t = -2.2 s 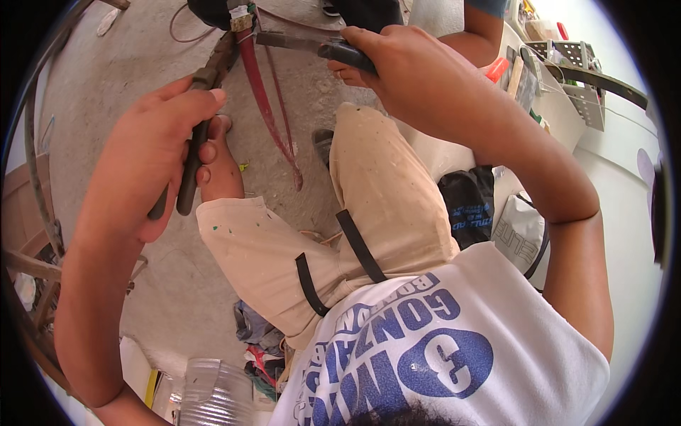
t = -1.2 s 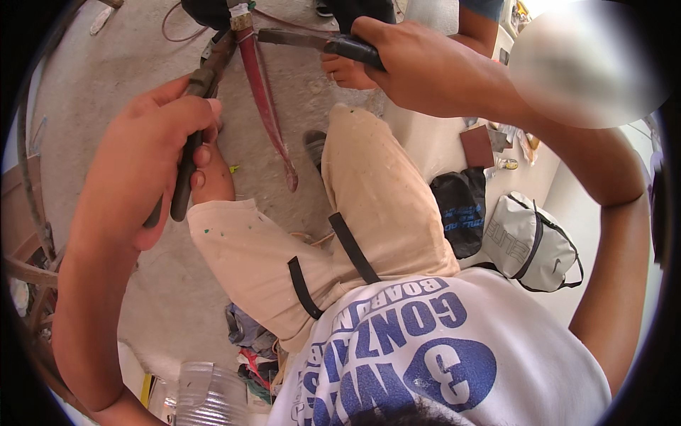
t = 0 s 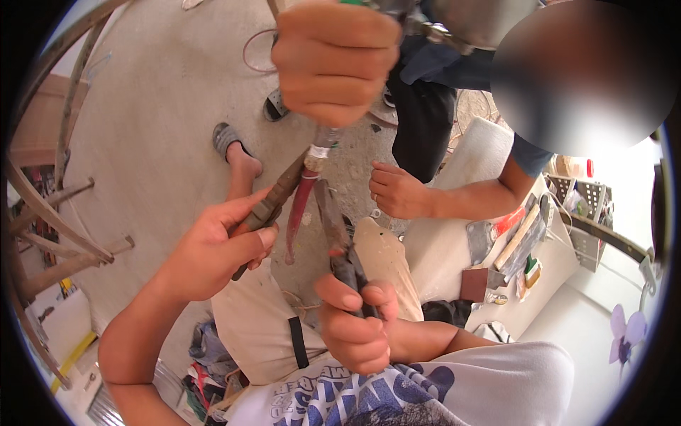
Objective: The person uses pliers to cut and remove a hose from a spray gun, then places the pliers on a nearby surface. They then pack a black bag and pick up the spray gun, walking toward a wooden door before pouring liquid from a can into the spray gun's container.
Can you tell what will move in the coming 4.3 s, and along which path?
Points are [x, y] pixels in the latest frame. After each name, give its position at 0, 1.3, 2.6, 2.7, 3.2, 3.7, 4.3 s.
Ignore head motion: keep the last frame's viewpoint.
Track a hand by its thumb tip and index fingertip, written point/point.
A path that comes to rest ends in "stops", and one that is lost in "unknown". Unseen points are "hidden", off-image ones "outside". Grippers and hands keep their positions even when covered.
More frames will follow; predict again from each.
black-handled combination pliers: [345, 259] [362, 208] [373, 193] [372, 192] [353, 236] [335, 276] [346, 251]
rusty long-nose pliers: [266, 210] [265, 221] [263, 226] [263, 228] [257, 211] [265, 221] [271, 215]
left hand: [272, 237]/[282, 216] [285, 226]/[279, 229] [283, 232]/[271, 239] [283, 235]/[272, 241] [266, 230]/[275, 214] [273, 240]/[284, 212] [283, 221]/[285, 216]
right hand: [380, 285]/[351, 300] [370, 238]/[376, 201] [395, 235]/[404, 229] [390, 237]/[397, 234] [365, 292]/[351, 285] [366, 326]/[334, 327] [342, 278]/[338, 244]

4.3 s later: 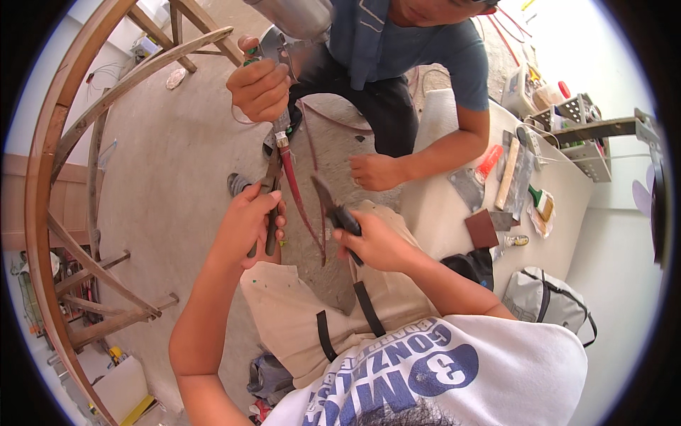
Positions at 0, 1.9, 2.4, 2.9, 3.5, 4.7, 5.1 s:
black-handled combination pliers: [338, 215] [317, 211] [345, 195] [326, 183] [328, 186] [319, 199] [309, 217]
rusty long-nose pliers: [269, 192] [299, 198] [279, 202] [282, 203] [287, 208] [290, 207] [282, 203]
left hand: [276, 192]/[280, 192] [281, 188]/[286, 186] [280, 188]/[282, 186] [290, 191]/[297, 183] [293, 194]/[300, 186] [291, 193]/[299, 183] [279, 198]/[286, 193]
right hand: [339, 235]/[333, 214] [320, 212]/[294, 214] [344, 220]/[339, 197] [330, 207]/[339, 170] [328, 208]/[344, 174] [311, 220]/[309, 216] [311, 235]/[298, 231]

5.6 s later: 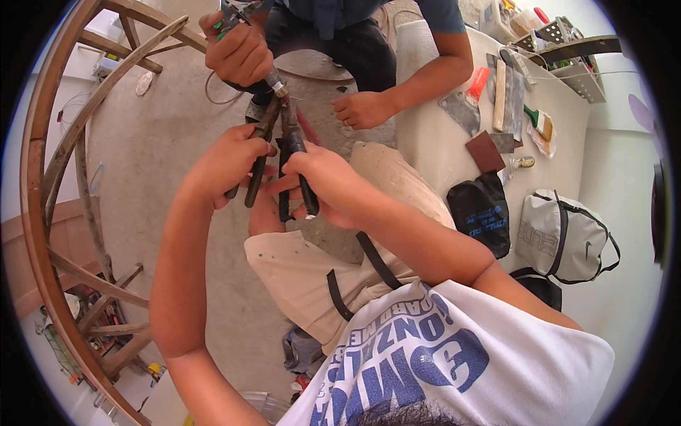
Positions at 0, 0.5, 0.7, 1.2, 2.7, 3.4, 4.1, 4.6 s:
black-handled combination pliers: [293, 151] [399, 205] [485, 175] [506, 182] [317, 134] [308, 123] [321, 111] [313, 112]
rusty long-nose pliers: [261, 138] [305, 250] [427, 205] [456, 163] stops
left hand: [268, 146]/[274, 148] [311, 255]/[306, 243] [420, 226]/[417, 202] [434, 162]/[424, 147] [305, 171]/[314, 157] [305, 157]/[321, 146] [323, 131]/[337, 90] [306, 117]/[333, 98]
right hand: [287, 167]/[280, 161] [416, 227]/[392, 214] [491, 206]/[470, 175] [506, 206]/[490, 182] [327, 159]/[332, 166] [317, 131]/[327, 144] [346, 97]/[352, 116] [339, 106]/[336, 131]

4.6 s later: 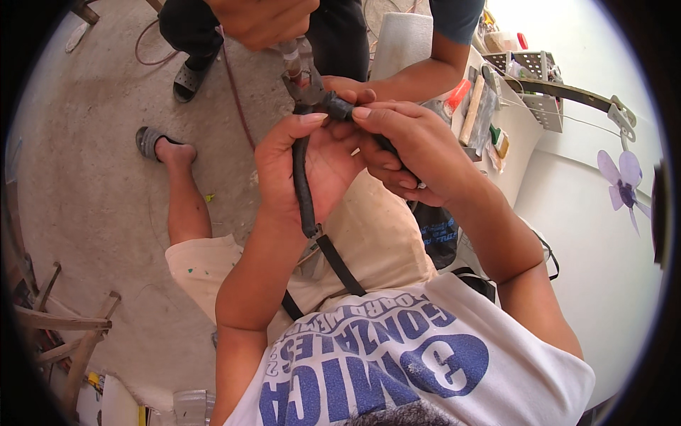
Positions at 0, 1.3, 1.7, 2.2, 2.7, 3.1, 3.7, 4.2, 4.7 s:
black-handled combination pliers: [317, 106] [309, 104] [315, 116] [303, 112] [319, 110] [422, 198] [398, 259] [384, 194] [371, 166]
red air hose: [301, 81] [301, 81] [301, 81] [301, 81] [301, 81] [299, 115] [309, 114] [337, 108] [354, 122]
left hand: [309, 115]/[350, 93] [307, 134]/[355, 93] [306, 146]/[360, 108] [302, 103]/[327, 109] [271, 124]/[327, 122] [269, 80]/[273, 56] [274, 41]/[288, 20] [314, 34]/[313, 17] [334, 22]/[329, 8]
right hand: [359, 109]/[341, 139] [356, 101]/[356, 136] [356, 118]/[343, 145] [337, 123]/[328, 148] [363, 118]/[360, 148] [431, 231]/[414, 220] [419, 275]/[388, 261] [387, 211]/[367, 188] [369, 193]/[367, 181]

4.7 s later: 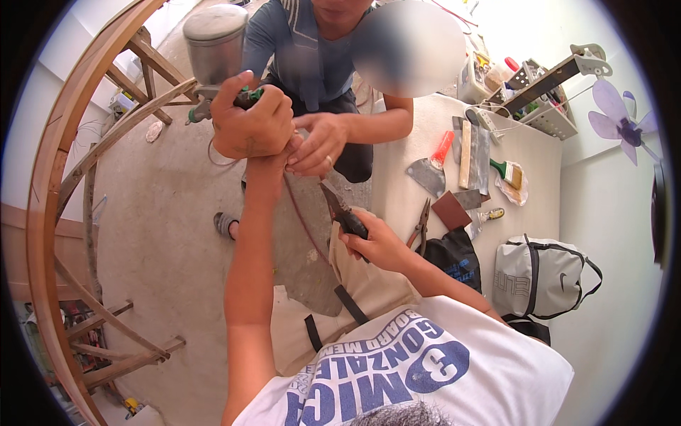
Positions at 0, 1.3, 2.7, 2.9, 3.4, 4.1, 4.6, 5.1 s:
black-handled combination pliers: [346, 218] [331, 167] [293, 216] [291, 202] [286, 191] [284, 192] [286, 192] [288, 183]
red air hose: [325, 192] [313, 191] [305, 178] [306, 179] [312, 173] [318, 171] stops
left hand: [293, 138]/[292, 129] [289, 138]/[288, 130] [282, 165]/[275, 148] [280, 153]/[274, 136] [285, 140]/[285, 127] [269, 136]/[282, 129] [271, 137]/[281, 130] [286, 139]/[278, 123]
right hand: [347, 236]/[347, 229] [328, 187]/[317, 172] [295, 234]/[296, 211] [292, 221]/[298, 196] [278, 211]/[283, 205] [302, 200]/[271, 193] [284, 210]/[277, 208] [283, 205]/[289, 195]

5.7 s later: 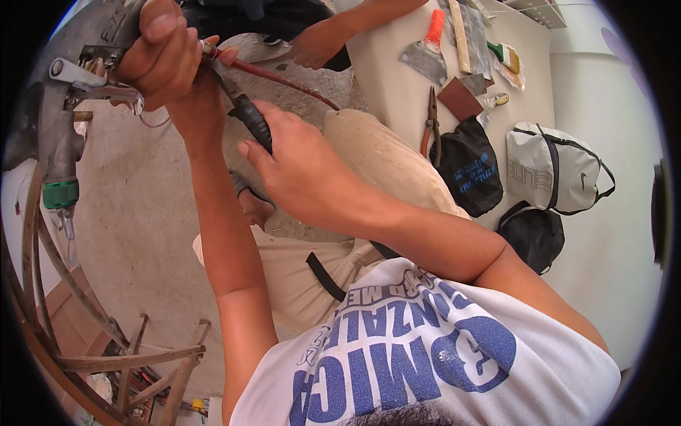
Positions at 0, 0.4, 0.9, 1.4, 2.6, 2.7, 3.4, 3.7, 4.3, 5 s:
black-handled combination pliers: [243, 106] [253, 100] [255, 111] [241, 120] [264, 73] [267, 74] [258, 79] [229, 113] [255, 78] [261, 68]
red air hose: [282, 81] [285, 67] [284, 76] [287, 72] [263, 153] [266, 154] [273, 151] [285, 73] [268, 146] [275, 146]
left hand: [212, 55]/[203, 40] [229, 75]/[220, 40] [196, 68]/[215, 37] [185, 72]/[200, 49] [198, 57]/[205, 32] [199, 55]/[207, 30] [196, 59]/[207, 33] [179, 60]/[197, 35] [186, 55]/[199, 30] [195, 55]/[191, 31]
right hand: [247, 142]/[255, 118] [256, 137]/[261, 103] [261, 141]/[260, 117] [242, 151]/[234, 151] [289, 108]/[278, 58] [290, 107]/[278, 59] [272, 114]/[266, 94] [245, 123]/[227, 144] [289, 111]/[273, 66] [310, 96]/[279, 51]

